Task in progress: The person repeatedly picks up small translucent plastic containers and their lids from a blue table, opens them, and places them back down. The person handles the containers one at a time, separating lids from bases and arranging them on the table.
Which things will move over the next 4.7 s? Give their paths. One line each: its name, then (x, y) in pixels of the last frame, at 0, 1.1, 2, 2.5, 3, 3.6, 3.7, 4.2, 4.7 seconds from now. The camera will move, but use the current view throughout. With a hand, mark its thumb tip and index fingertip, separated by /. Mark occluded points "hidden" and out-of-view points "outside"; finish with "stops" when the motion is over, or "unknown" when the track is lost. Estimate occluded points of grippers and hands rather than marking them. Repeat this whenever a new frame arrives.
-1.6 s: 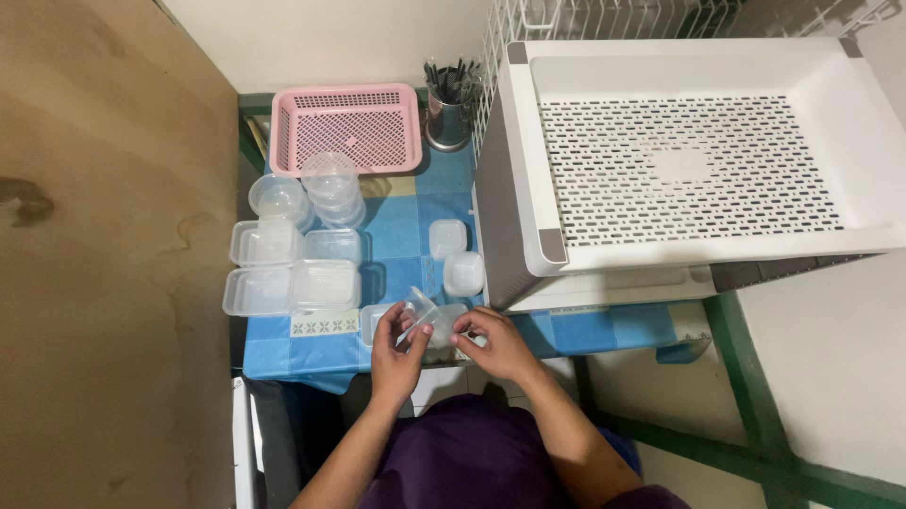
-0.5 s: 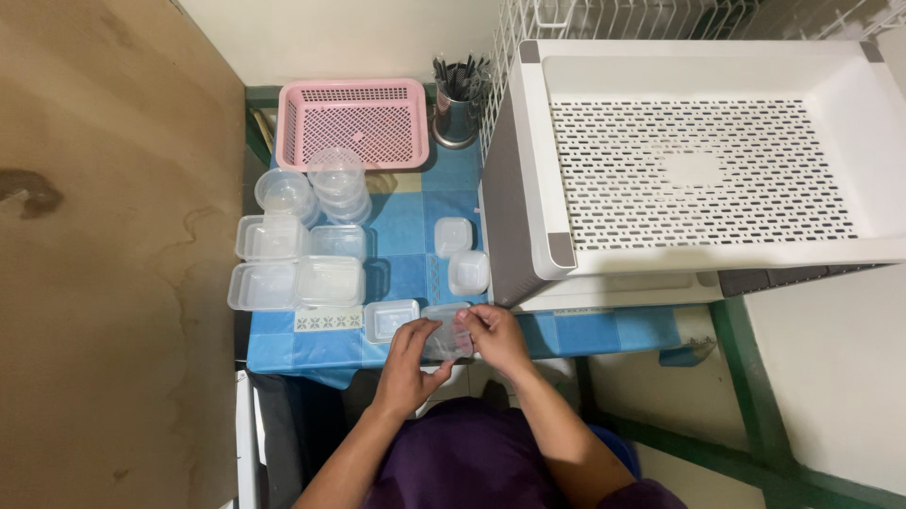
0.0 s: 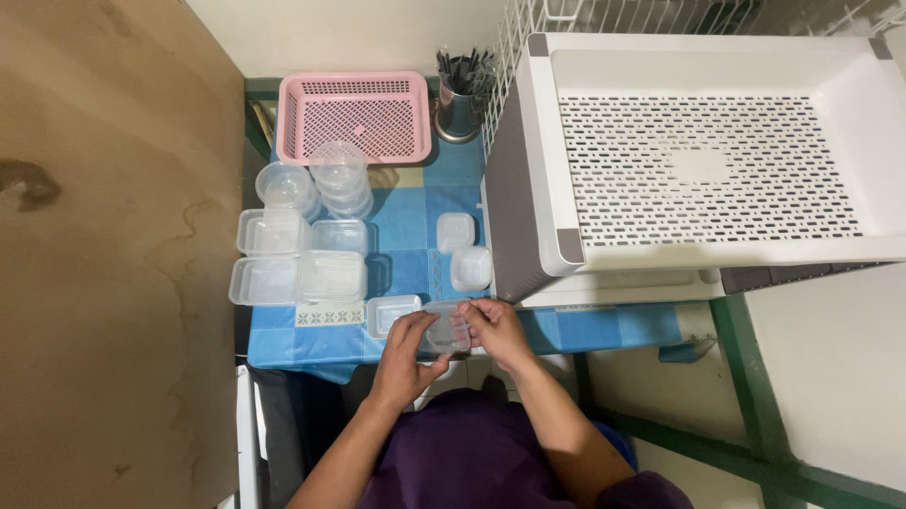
translucent rectangular container base: (440, 329) (412, 331) (395, 325) (364, 316) (364, 319) (362, 319) (363, 319) (364, 326) (368, 327)
translucent rectangular lid: (452, 327) (430, 319) stops
left hand: (447, 357)/(435, 315) (423, 357)/(400, 322) (404, 354)/(375, 315) (344, 322)/(341, 303) (347, 324)/(346, 304) (346, 321)/(343, 304) (345, 321)/(344, 305) (347, 326)/(347, 312) (350, 326)/(350, 311)
right hand: (464, 307)/(455, 311) (450, 313)/(445, 316) (466, 305)/(461, 308) (450, 325)/(453, 321) (420, 333)/(430, 328) (448, 345)/(447, 329) (445, 343)/(444, 330) (440, 340)/(440, 335) (436, 342)/(437, 338)

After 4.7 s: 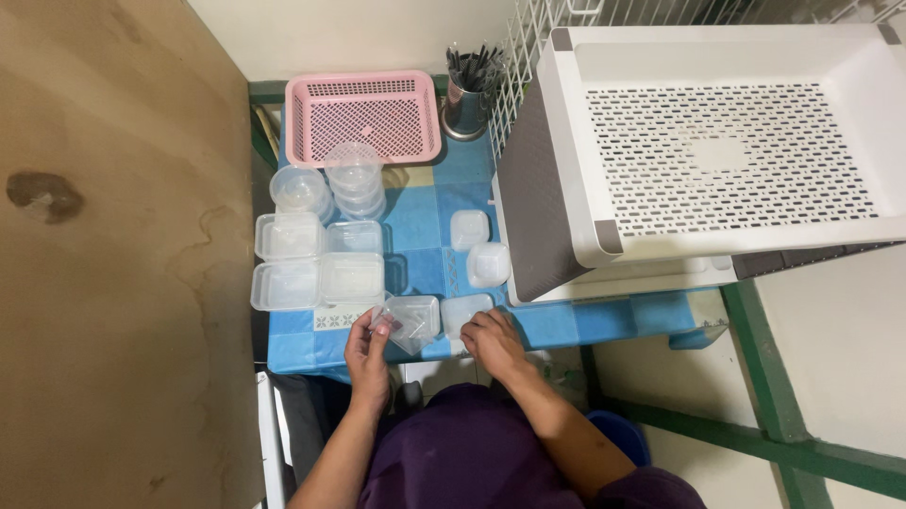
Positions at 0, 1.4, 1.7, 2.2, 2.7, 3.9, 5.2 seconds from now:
translucent rectangular container base: (399, 325) (414, 317) (418, 316) (422, 294) (429, 271) stops
translucent rectangular container base: (415, 315) (415, 315) (414, 321) (421, 296) (432, 272) (437, 271) hidden
left hand: (382, 325)/(379, 310) (389, 334)/(380, 329) (392, 337)/(397, 333) (401, 315)/(403, 312) (410, 292)/(408, 290) (447, 285)/(440, 257) (350, 337)/(358, 335)
right hand: (464, 338)/(464, 334) (433, 319)/(436, 298) (454, 321)/(455, 304) (473, 334)/(472, 322) (483, 335)/(477, 319) (501, 338)/(491, 331) (371, 297)/(366, 287)

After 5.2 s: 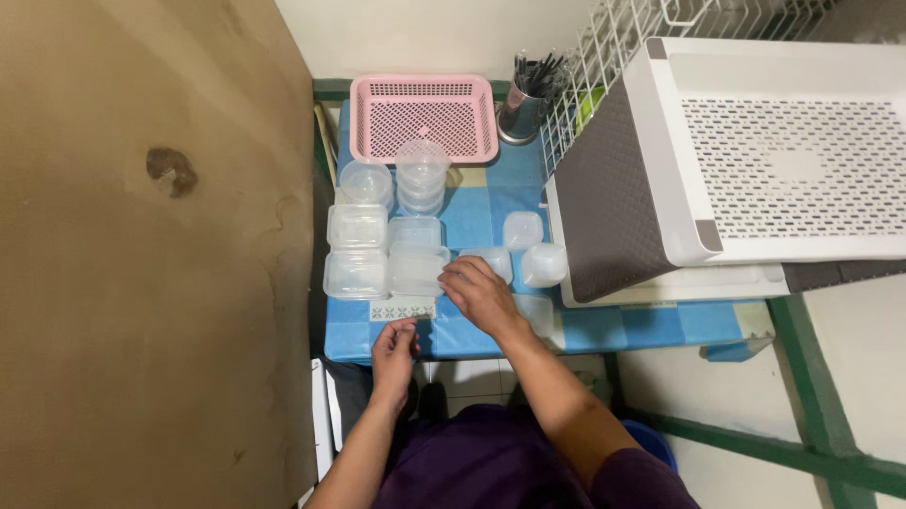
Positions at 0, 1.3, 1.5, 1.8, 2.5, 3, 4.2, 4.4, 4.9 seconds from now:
translucent rectangular container base: (419, 271) (523, 371) (528, 366) (533, 344) (514, 326) (510, 332) (509, 345) (509, 345) (492, 336)
translucent rectangular lid: (419, 267) (529, 363) (538, 361) (541, 341) (526, 326) (526, 335) (531, 348) (533, 349) (537, 344)
left hand: (411, 327)/(418, 325) (529, 380)/(528, 367) (531, 376)/(532, 361) (534, 353)/(533, 338) (512, 325)/(519, 318) (509, 328)/(516, 325) (506, 337)/(507, 340) (507, 338)/(508, 338) (494, 334)/(494, 327)
right hand: (444, 287)/(442, 277) (574, 399)/(567, 391) (580, 381)/(572, 377) (568, 371)/(568, 332) (548, 333)/(536, 302) (548, 334)/(530, 306) (551, 350)/(554, 351) (553, 351)/(556, 351) (557, 340)/(556, 341)

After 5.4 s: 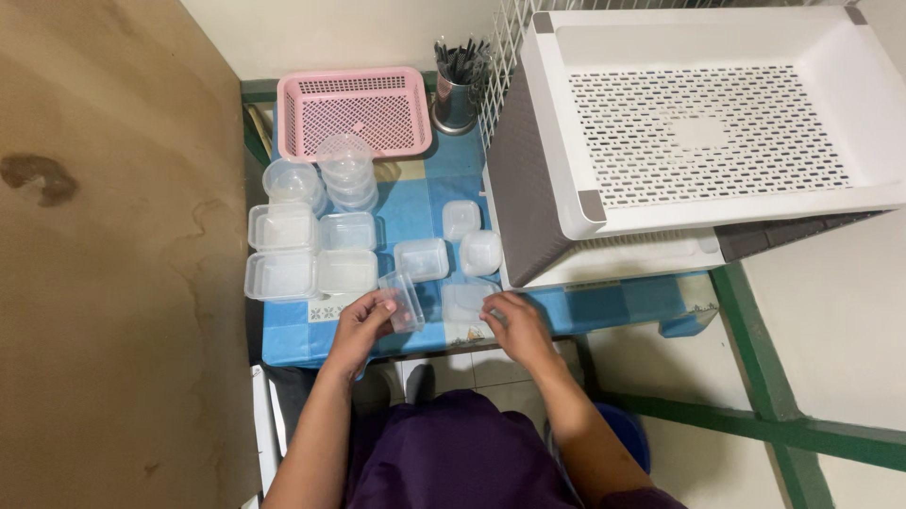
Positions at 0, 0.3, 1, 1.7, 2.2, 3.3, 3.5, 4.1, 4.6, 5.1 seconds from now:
translucent rectangular container base: (399, 303) (404, 305) (415, 314) (432, 312) (421, 260) stops
translucent rectangular container base: (347, 273) (347, 273) (347, 273) (347, 273) (347, 273) (347, 273) (347, 273) (350, 269) (381, 272) (428, 301)
translucent rectangular lid: (347, 269) (347, 269) (347, 269) (347, 269) (347, 269) (347, 269) (347, 269) (349, 265) (384, 266) (432, 296)
left hand: (391, 302)/(399, 294) (394, 307)/(404, 300) (403, 312)/(414, 306) (426, 337)/(419, 294) (409, 333)/(410, 313) (393, 324)/(395, 314) (388, 332)/(390, 319) (381, 336)/(383, 323) (389, 326)/(387, 302) (421, 306)/(419, 288)
right hand: (483, 317)/(487, 312) (480, 321)/(479, 315) (478, 328)/(476, 321) (460, 319)/(460, 301) (446, 260)/(449, 240) (381, 281)/(371, 243) (371, 299)/(347, 249) (370, 286)/(364, 277) (398, 283)/(398, 272) (458, 318)/(457, 306)

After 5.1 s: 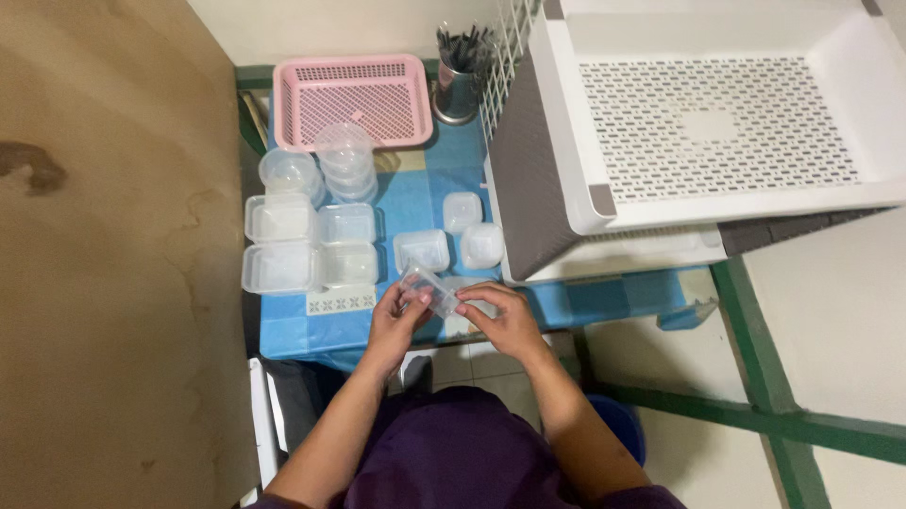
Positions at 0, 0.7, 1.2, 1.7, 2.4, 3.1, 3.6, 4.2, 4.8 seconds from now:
translucent rectangular container base: (428, 293) (454, 305) (456, 327) (447, 334) (445, 321) (448, 335) (446, 340) (418, 325) (400, 318)
translucent rectangular lid: (432, 287) (461, 300) (467, 326) (464, 334) (459, 318) (472, 334) (471, 337) (474, 301) (470, 299)
left hand: (423, 297)/(420, 279) (444, 306)/(456, 297) (453, 329)/(455, 301) (443, 330)/(453, 316) (443, 321)/(435, 301) (445, 334)/(449, 322) (443, 339)/(449, 328) (409, 331)/(418, 312) (384, 318)/(394, 304)
right hand: (460, 310)/(460, 298) (490, 325)/(486, 319) (467, 320)/(460, 286) (466, 322)/(456, 293) (466, 309)/(464, 309) (476, 320)/(471, 319) (479, 323)/(472, 324) (508, 303)/(507, 305) (469, 320)/(469, 315)

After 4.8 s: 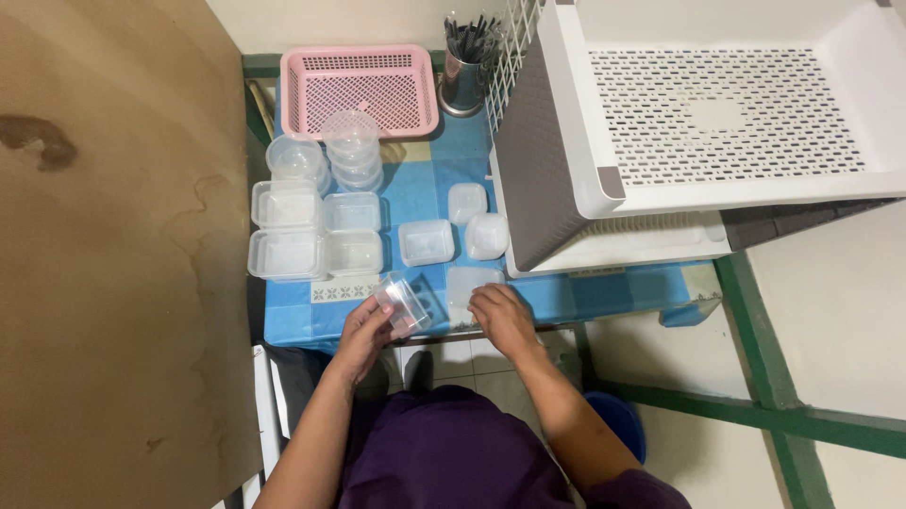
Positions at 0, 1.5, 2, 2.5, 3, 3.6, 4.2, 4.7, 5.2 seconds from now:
translucent rectangular container base: (403, 305) (432, 263) (425, 236) stops
translucent lidded rectangular container: (353, 254) (353, 254) (353, 254) (353, 254) (353, 254) (353, 254) (355, 247) (368, 259) (404, 274)
left hand: (387, 305)/(398, 291) (416, 322)/(408, 298) (395, 307)/(396, 296) (395, 290)/(397, 282) (388, 283)/(389, 277) (385, 283)/(390, 277) (358, 261)/(373, 276) (371, 268)/(383, 283) (403, 294)/(413, 309)
right hand: (472, 308)/(473, 303) (462, 266)/(463, 250) (451, 234)/(456, 217) (441, 227)/(449, 218) (456, 217)/(452, 212) (440, 233)/(442, 221) (438, 246)/(444, 237) (432, 280)/(429, 256) (429, 313)/(427, 289)

